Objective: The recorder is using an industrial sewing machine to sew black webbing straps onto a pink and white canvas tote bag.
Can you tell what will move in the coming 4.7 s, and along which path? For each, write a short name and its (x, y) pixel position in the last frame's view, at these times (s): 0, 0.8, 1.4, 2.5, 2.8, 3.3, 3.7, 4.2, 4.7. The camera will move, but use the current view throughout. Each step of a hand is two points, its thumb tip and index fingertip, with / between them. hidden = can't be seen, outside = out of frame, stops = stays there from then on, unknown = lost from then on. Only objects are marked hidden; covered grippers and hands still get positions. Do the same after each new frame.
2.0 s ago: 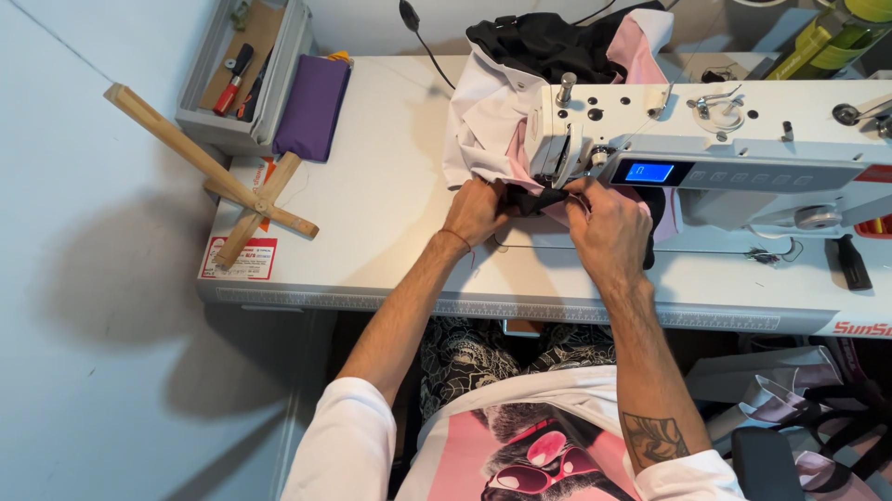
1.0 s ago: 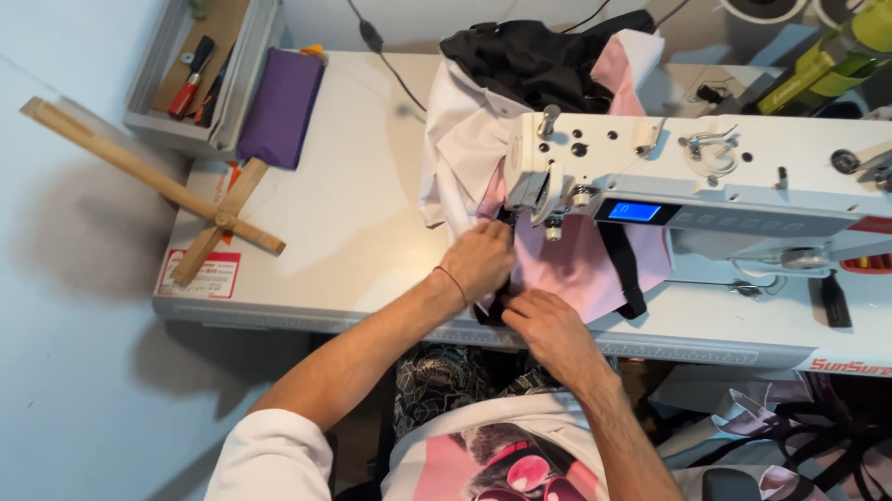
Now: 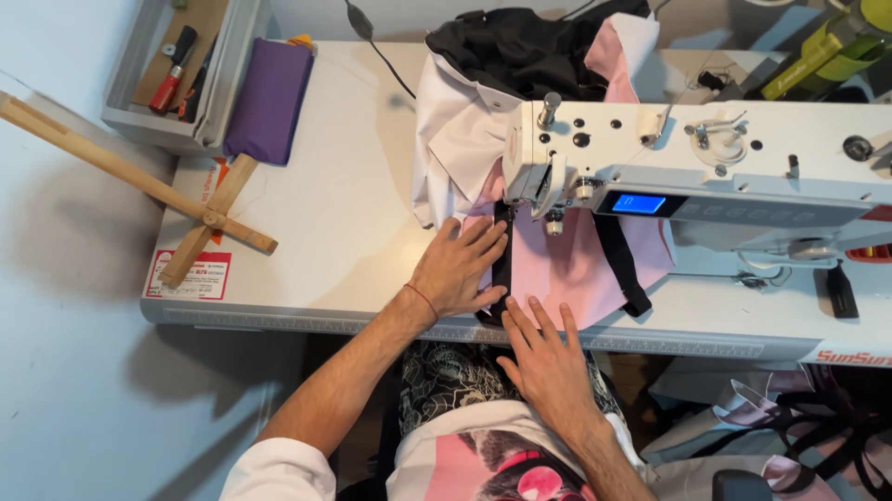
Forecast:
pink and white tote bag with black straps: (502, 160) (501, 155) (504, 144) (514, 109) (515, 102) (521, 96) stops
left hand: (502, 287)/(498, 234) (503, 286)/(504, 238) (504, 276)/(500, 234) (505, 248)/(497, 207) (506, 246)/(498, 200) (505, 233)/(499, 190) (502, 239)/(500, 215) (501, 242)/(497, 202) (504, 224)/(500, 198)
right hand: (501, 361)/(509, 313) (495, 360)/(509, 303) (494, 355)/(511, 293) (478, 336)/(515, 262) (480, 332)/(515, 254) (487, 304)/(516, 239) (489, 298)/(521, 237) (493, 285)/(526, 227) (496, 277)/(527, 216)

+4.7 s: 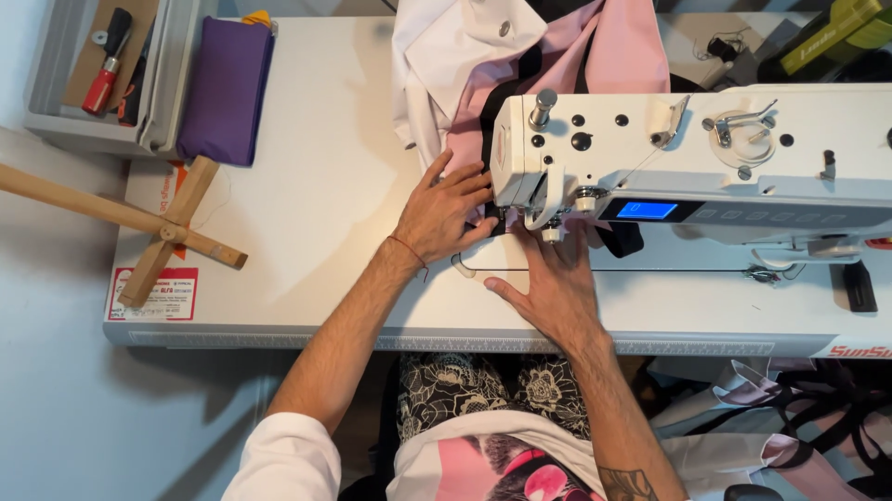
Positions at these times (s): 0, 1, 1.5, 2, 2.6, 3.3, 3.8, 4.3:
left hand: (495, 221)/(489, 192) (473, 232)/(478, 218) (478, 250)/(485, 229) (493, 261)/(494, 224) (499, 267)/(492, 220) (496, 253)/(489, 218) (493, 246)/(487, 217) (491, 248)/(488, 218)
right hand: (487, 283)/(519, 215) (506, 270)/(519, 227) (503, 266)/(515, 224) (513, 266)/(519, 220) (513, 265)/(518, 217) (517, 272)/(521, 233) (890, 283)/(872, 275) outside

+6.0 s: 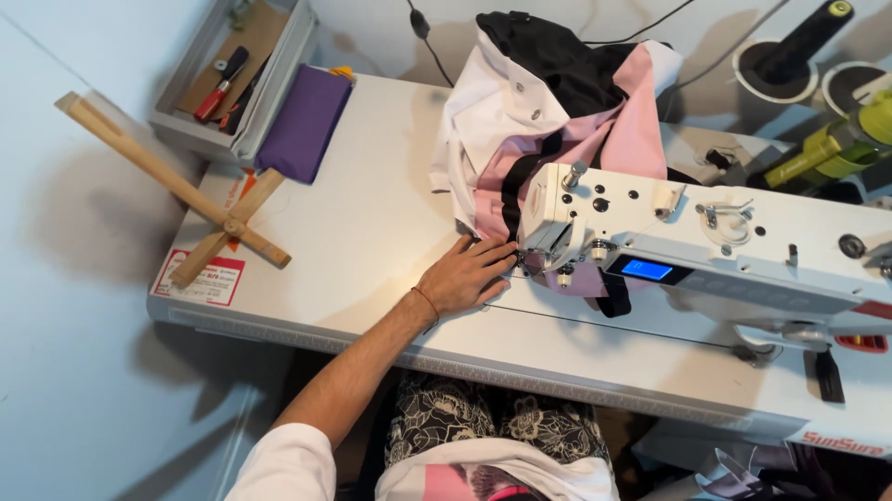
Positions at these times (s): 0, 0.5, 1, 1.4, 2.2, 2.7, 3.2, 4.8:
pink and white tote bag with black straps: (546, 132) (555, 129) (566, 137) (533, 150) (377, 200) (350, 189) (335, 184) (346, 192)
left hand: (505, 284)/(509, 257) (499, 287)/(503, 261) (461, 231)/(484, 209) (461, 236)/(482, 225) (439, 308)/(452, 276) (455, 272)/(455, 260) (456, 255)/(454, 259) (462, 263)/(458, 261)

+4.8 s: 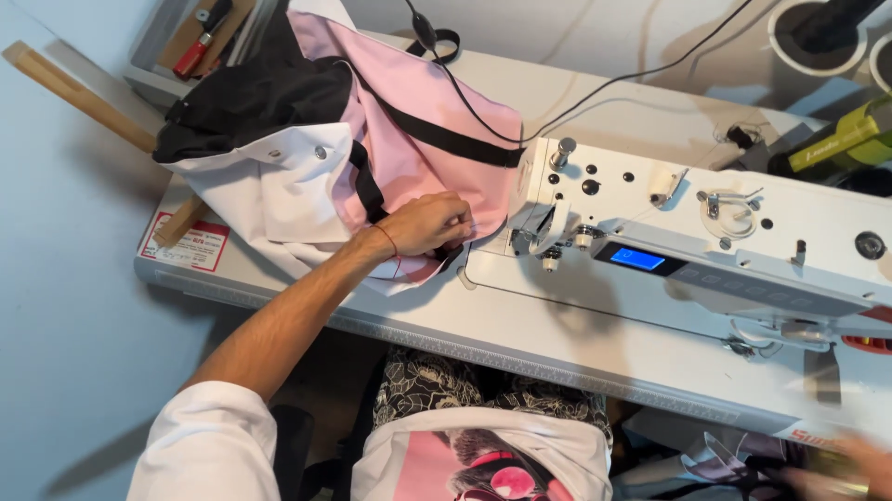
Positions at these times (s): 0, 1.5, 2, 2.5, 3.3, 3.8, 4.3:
pink and white tote bag with black straps: (341, 153) (370, 143) (370, 143) (370, 143) (334, 130) (327, 138) (297, 145)
gold-handled scissors: hidden (675, 372) (708, 318) stops
left hand: (465, 232)/(462, 230) (516, 322)/(513, 316) (559, 335)/(562, 322) (441, 336)/(426, 329) (347, 180)/(329, 147) (165, 173)/(157, 148) (138, 227)/(106, 210)

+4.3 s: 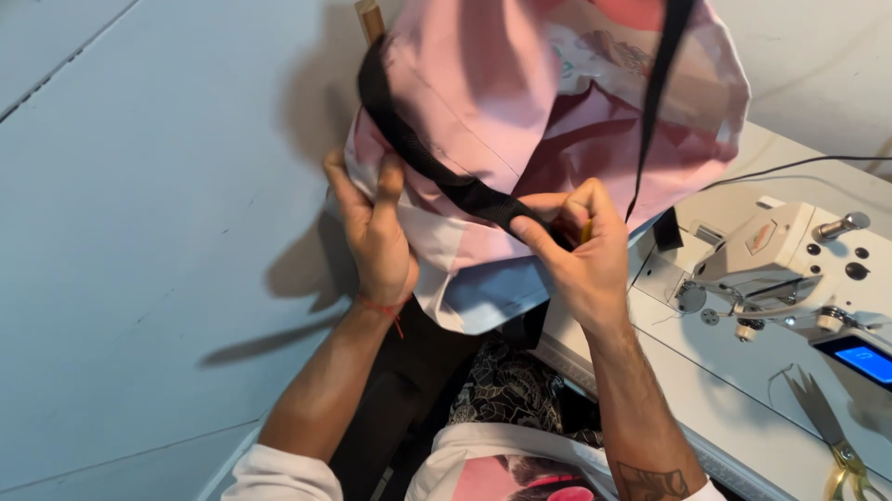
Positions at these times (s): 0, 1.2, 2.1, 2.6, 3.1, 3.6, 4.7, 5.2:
pink and white tote bag with black straps: (537, 146) (466, 195) outside outside outside outside outside outside
left hand: (388, 163)/(365, 139) (302, 257)/(288, 248) (326, 412)/(304, 328) outside outside outside outside outside
right hand: (520, 225)/(574, 228) (662, 151)/(759, 173) unknown

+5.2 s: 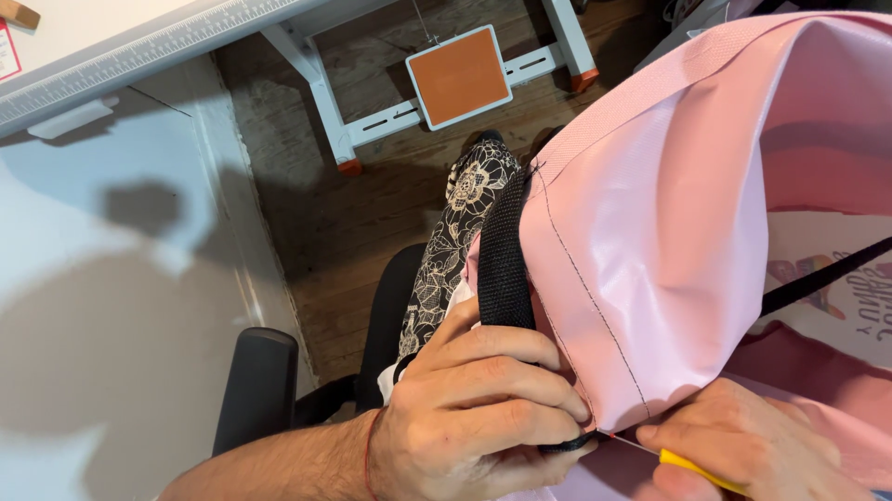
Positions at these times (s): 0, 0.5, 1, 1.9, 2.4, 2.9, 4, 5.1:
pink and white tote bag with black straps: (704, 264) (705, 268) (736, 287) (739, 303) (736, 301) (735, 300) (746, 307) (746, 307)
yellow-handled seam ripper: (672, 458) (672, 458) (668, 469) (666, 480) (665, 481) (666, 482) (655, 476) (664, 483)
left hand: (572, 447)/(565, 428) (577, 450)/(567, 430) (592, 464)/(591, 446) (581, 467)/(551, 453) (582, 469)/(550, 456) (581, 470)/(553, 456) (580, 477)/(559, 460) (576, 468)/(551, 454)
right hand: (672, 473)/(656, 439) (671, 471)/(657, 440) (641, 462)/(661, 427) (651, 453)/(677, 453) (650, 463)/(678, 451) (650, 467)/(680, 453) (631, 462)/(663, 449) (646, 464)/(677, 460)

